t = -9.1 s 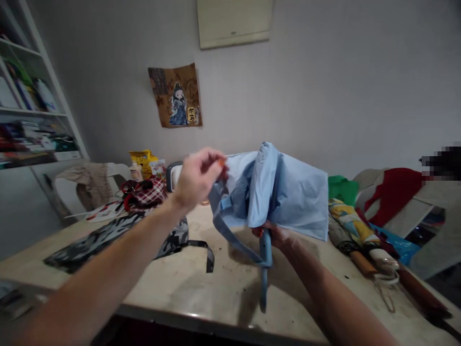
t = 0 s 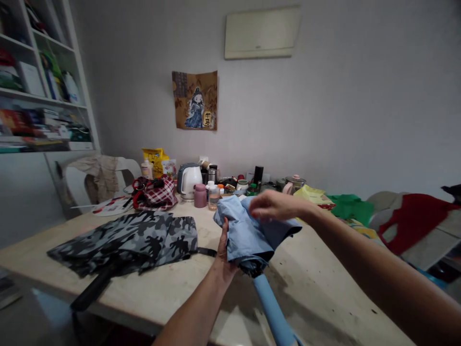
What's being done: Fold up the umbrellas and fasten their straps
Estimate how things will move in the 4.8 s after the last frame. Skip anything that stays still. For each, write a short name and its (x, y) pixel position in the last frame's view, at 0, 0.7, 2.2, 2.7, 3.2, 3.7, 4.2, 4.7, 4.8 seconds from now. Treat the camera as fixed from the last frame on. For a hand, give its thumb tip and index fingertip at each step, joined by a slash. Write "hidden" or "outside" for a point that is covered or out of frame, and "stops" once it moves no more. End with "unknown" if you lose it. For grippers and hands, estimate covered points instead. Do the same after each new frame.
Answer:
light blue folding umbrella: (246, 235) (259, 248) (245, 240) (246, 237) (260, 247) (271, 262) (276, 260) (268, 250) (268, 248)
left hand: (233, 217)/(247, 217) (239, 221)/(256, 224) (226, 232)/(231, 230) (238, 222)/(240, 224) (262, 256)/(272, 255) (280, 271)/(284, 261) (280, 276)/(289, 259) (270, 260)/(272, 262) (277, 261)/(278, 260)
right hand: (253, 218)/(251, 218) (251, 191)/(249, 196) (268, 320)/(262, 307) (261, 299)/(263, 288) (298, 243)/(280, 220) (259, 226)/(274, 188) (270, 207)/(272, 195) (277, 221)/(255, 212) (268, 218)/(258, 212)

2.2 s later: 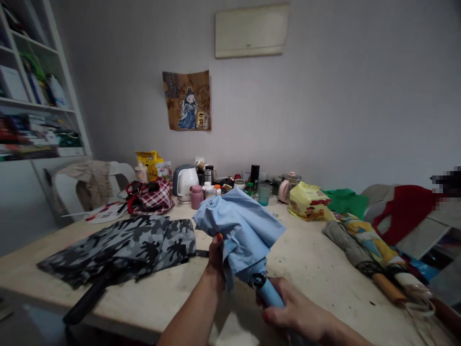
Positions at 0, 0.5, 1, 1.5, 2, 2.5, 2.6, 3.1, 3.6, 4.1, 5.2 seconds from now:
light blue folding umbrella: (242, 240) (243, 236) (258, 247) (269, 261) (274, 258) (265, 250) (265, 247) (270, 247) (271, 244) (263, 240) (267, 245)
left hand: (223, 233)/(228, 231) (235, 222)/(237, 224) (259, 256)/(269, 254) (278, 270)/(281, 259) (278, 276)/(287, 256) (267, 259)/(270, 261) (275, 260)/(275, 258) (272, 260)/(276, 265) (276, 261)/(283, 261) (277, 259)/(270, 254) (276, 248)/(270, 246)
right hand: (267, 320)/(261, 307) (260, 299)/(262, 288) (295, 241)/(277, 218) (256, 225)/(270, 186) (266, 206)/(268, 194) (273, 220)/(251, 211) (264, 216)/(255, 211) (268, 208)/(266, 204) (269, 205)/(270, 202) (261, 208)/(265, 203) (258, 212)/(261, 205)

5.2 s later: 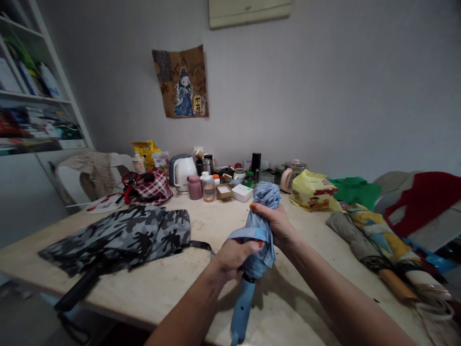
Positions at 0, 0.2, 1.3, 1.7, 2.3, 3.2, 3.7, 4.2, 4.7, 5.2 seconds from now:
light blue folding umbrella: (259, 240) (259, 241) (269, 264) (267, 261) (256, 247) (240, 238) (240, 238) (265, 233) (354, 253) (364, 262)
left hand: (269, 244)/(263, 240) (265, 252)/(267, 239) (270, 286)/(280, 286) (261, 294)/(288, 290) (253, 270)/(270, 266) (254, 244)/(249, 236) (259, 248)/(253, 234) (263, 241)/(260, 227) (222, 245)/(218, 225) unknown
right hand: (250, 205)/(255, 196) (250, 208)/(254, 198) (246, 257)/(243, 239) (244, 245)/(236, 240) (263, 244)/(267, 254) (257, 240)/(267, 255) (250, 234)/(259, 249) (278, 270)/(277, 233) (369, 270)/(361, 257) (283, 253)/(279, 238)

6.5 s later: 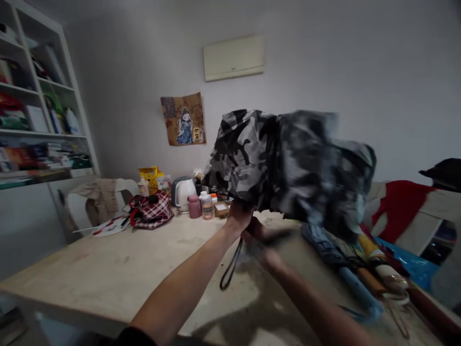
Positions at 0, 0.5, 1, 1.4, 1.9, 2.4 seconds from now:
gray camouflage folding umbrella: (270, 168) (258, 176) (237, 178) (240, 172) (231, 137) (218, 97)
right hand: (239, 231)/(242, 225) (257, 235)/(254, 230) (253, 229)/(254, 235) (262, 217)/(259, 222) (255, 213)/(251, 218) (249, 194)/(252, 198)

